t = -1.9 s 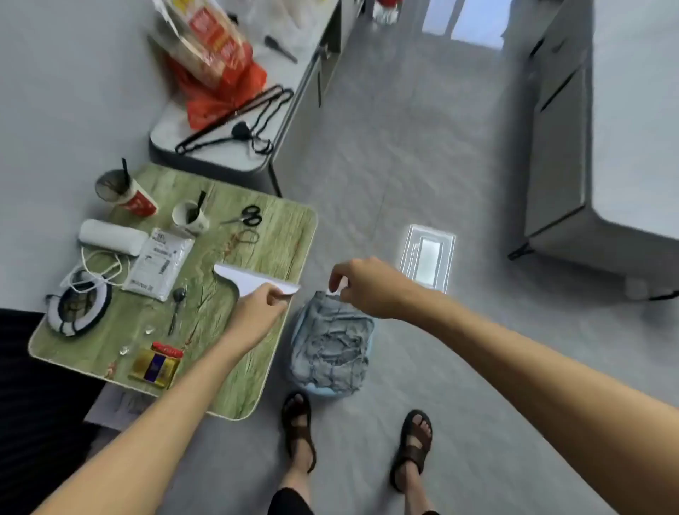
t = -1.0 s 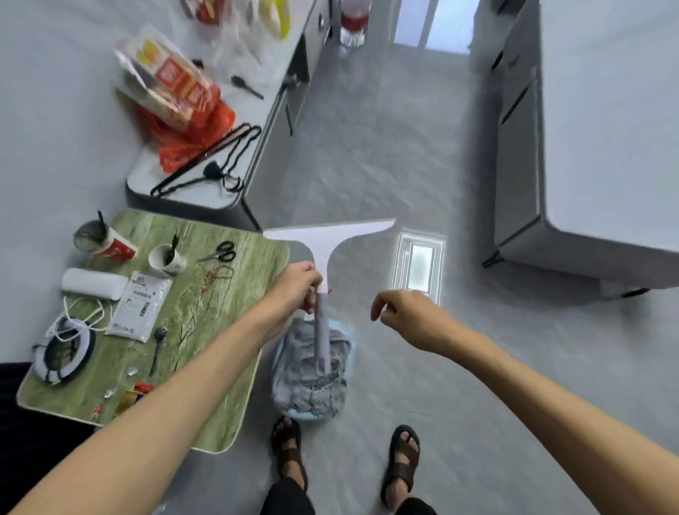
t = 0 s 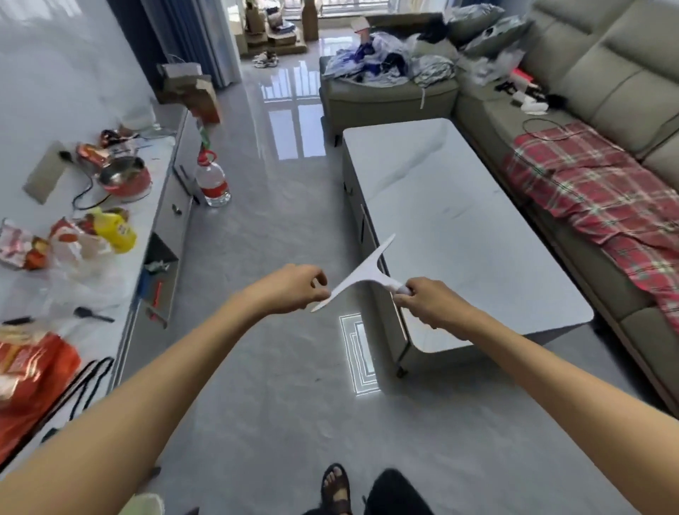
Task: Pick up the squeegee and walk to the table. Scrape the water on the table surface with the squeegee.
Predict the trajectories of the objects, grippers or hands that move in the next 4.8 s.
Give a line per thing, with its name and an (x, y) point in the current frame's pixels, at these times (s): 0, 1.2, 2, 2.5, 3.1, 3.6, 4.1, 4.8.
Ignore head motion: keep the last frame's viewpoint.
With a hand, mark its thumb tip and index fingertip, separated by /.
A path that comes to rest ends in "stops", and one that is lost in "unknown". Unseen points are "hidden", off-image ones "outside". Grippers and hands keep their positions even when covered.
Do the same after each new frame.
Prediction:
white squeegee with gray handle: (377, 276) (371, 99) (359, 120) (374, 136) (351, 121) (385, 135) (368, 122) (421, 134)
left hand: (330, 286)/(326, 282) (342, 88)/(338, 90) (348, 114)/(351, 117) (352, 127)/(357, 130) (348, 121)/(350, 120) (357, 121)/(358, 125) (358, 121)/(360, 122) (392, 132)/(391, 123)
right hand: (397, 292)/(408, 303) (376, 101)/(377, 110) (365, 120)/(368, 126) (378, 134)/(379, 140) (356, 122)/(358, 129) (390, 134)/(392, 141) (373, 121)/(376, 129) (426, 132)/(427, 138)

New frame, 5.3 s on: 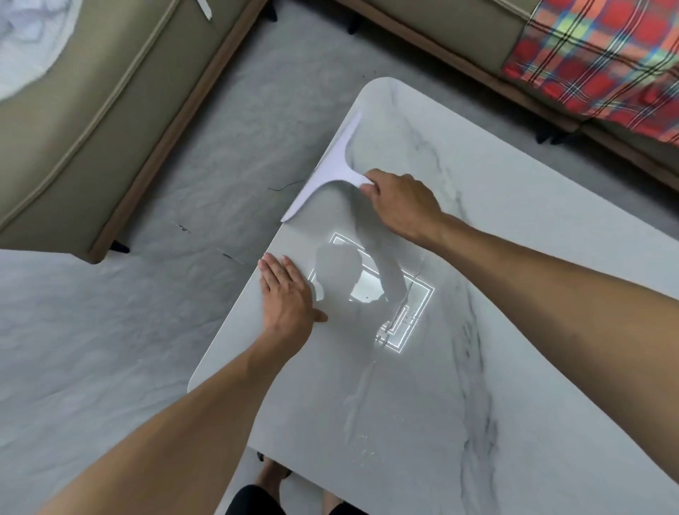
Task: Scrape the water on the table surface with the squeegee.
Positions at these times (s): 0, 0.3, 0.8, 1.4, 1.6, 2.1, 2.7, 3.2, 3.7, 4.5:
white squeegee with gray handle: (343, 172) (433, 239) (415, 111) (514, 225) (444, 113) (547, 239) (596, 199) (567, 355) (535, 200) (446, 432)
left hand: (326, 314)/(280, 257) (327, 312)/(280, 257) (354, 277)/(324, 217) (348, 275)/(324, 219) (347, 275)/(324, 220) (345, 276)/(325, 221) (345, 294)/(344, 251) (344, 317)/(343, 273) (351, 322)/(342, 273) (282, 417)/(285, 382)
right hand: (371, 183)/(375, 192) (474, 265)/(469, 259) (438, 130)/(428, 115) (550, 257)/(539, 229) (472, 136)/(459, 115) (572, 285)/(568, 260) (604, 225)/(593, 209) (583, 393)/(579, 365) (529, 234)/(527, 217) (476, 469)/(460, 430)

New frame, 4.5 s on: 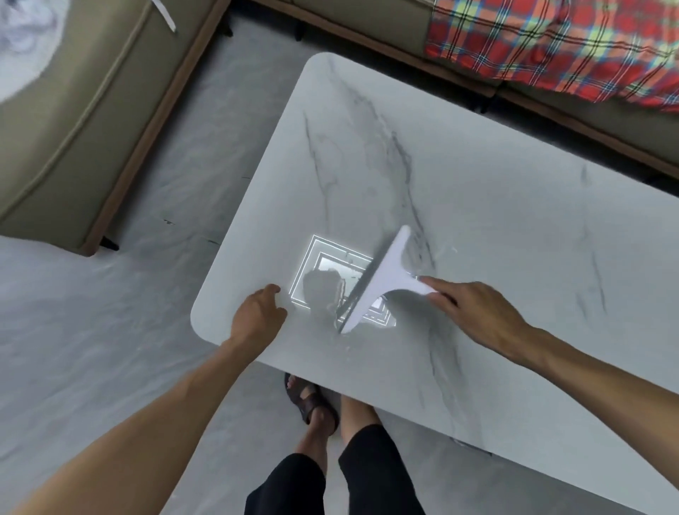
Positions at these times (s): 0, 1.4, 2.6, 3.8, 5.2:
white squeegee with gray handle: (398, 279) (273, 361) (462, 381) (536, 307) (555, 173)
left hand: (274, 310)/(273, 289) (250, 353)/(242, 327) (371, 380)/(363, 361) (384, 330)/(377, 349) (446, 282)/(417, 230)
right hand: (422, 298)/(408, 277) (300, 361)/(289, 352) (500, 385)/(483, 371) (571, 318)/(553, 307) (578, 185)/(564, 174)

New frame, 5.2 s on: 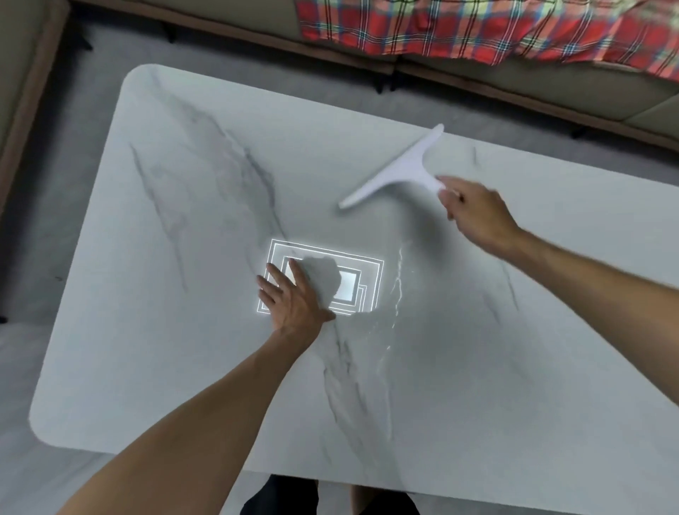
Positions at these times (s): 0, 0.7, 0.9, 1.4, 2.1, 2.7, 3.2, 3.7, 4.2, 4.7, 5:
white squeegee with gray handle: (416, 174) (451, 256) (481, 251) (484, 192) (521, 163) (511, 326) (464, 154) (440, 336) (514, 386) (324, 471) (425, 431)
left hand: (333, 314)/(289, 261) (335, 314)/(290, 262) (335, 316)/(291, 262) (337, 316)/(295, 262) (350, 305)/(339, 268) (351, 310)/(342, 272) (311, 369)/(298, 329) (310, 372)/(296, 339) (329, 441)/(324, 404) (290, 470)/(274, 433) (338, 475)/(332, 431)
right hand: (439, 186)/(429, 172) (482, 289)/(467, 259) (512, 279)/(502, 252) (498, 225)/(491, 206) (530, 180)/(519, 176) (536, 360)/(526, 328) (475, 176)/(452, 162) (478, 356)/(456, 331) (551, 407)/(530, 381) (348, 470)/(331, 452) (469, 438)/(449, 419)

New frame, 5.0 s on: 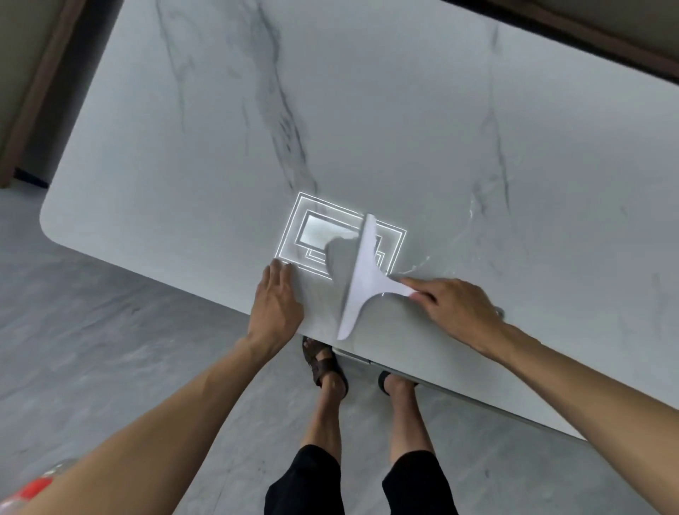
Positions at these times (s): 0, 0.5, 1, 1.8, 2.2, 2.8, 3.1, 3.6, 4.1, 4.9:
white squeegee with gray handle: (379, 284) (372, 321) (472, 330) (314, 315) (457, 275) (610, 300) (467, 379) (587, 355) (532, 375) (581, 279)
left hand: (289, 308)/(292, 275) (310, 309)/(307, 280) (364, 337)/(354, 291) (281, 298)/(266, 283) (362, 310)/(355, 282) (429, 309)/(425, 286) (420, 317)/(418, 298) (437, 320)/(430, 304) (422, 317)/(421, 305) (451, 307)/(436, 283)
right hand: (420, 294)/(404, 276) (404, 329)/(389, 309) (518, 338)/(498, 322) (343, 313)/(325, 302) (501, 290)/(485, 273) (648, 328)/(633, 304) (502, 386)/(479, 369) (639, 363)/(616, 349) (576, 378)/(551, 362) (625, 289)/(606, 277)

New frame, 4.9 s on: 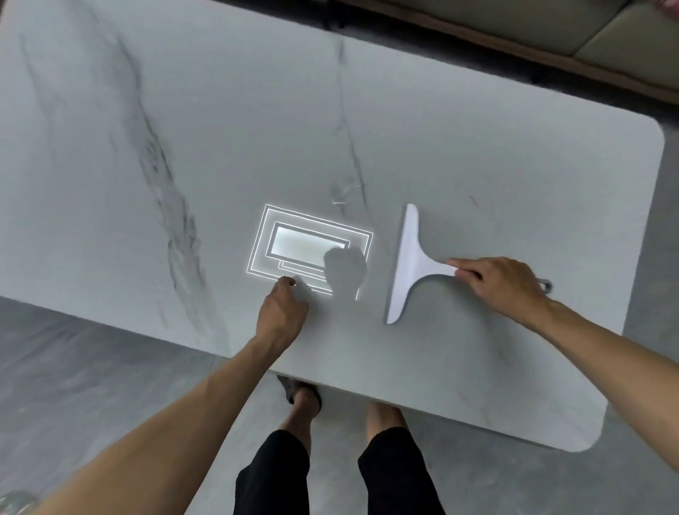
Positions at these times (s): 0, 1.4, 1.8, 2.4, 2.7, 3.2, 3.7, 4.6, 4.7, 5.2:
white squeegee with gray handle: (424, 267) (474, 149) (448, 84) (416, 182) (500, 180) (365, 96) (471, 234) (547, 201) (557, 218) (597, 123)
left hand: (299, 304)/(293, 282) (340, 245)/(295, 211) (343, 246)/(295, 212) (345, 247)/(296, 212) (345, 246)/(297, 211) (291, 228)/(283, 220) (358, 219)/(352, 202) (412, 216)/(397, 187) (413, 216)/(397, 189) (419, 220)/(397, 190)
right hand: (457, 272)/(446, 262) (509, 171)/(493, 150) (460, 99)/(453, 105) (456, 195)/(434, 177) (539, 182)/(515, 165) (380, 116)/(369, 101) (524, 244)/(496, 226) (576, 229)/(566, 207) (589, 244)/(577, 220) (612, 144)/(605, 132)

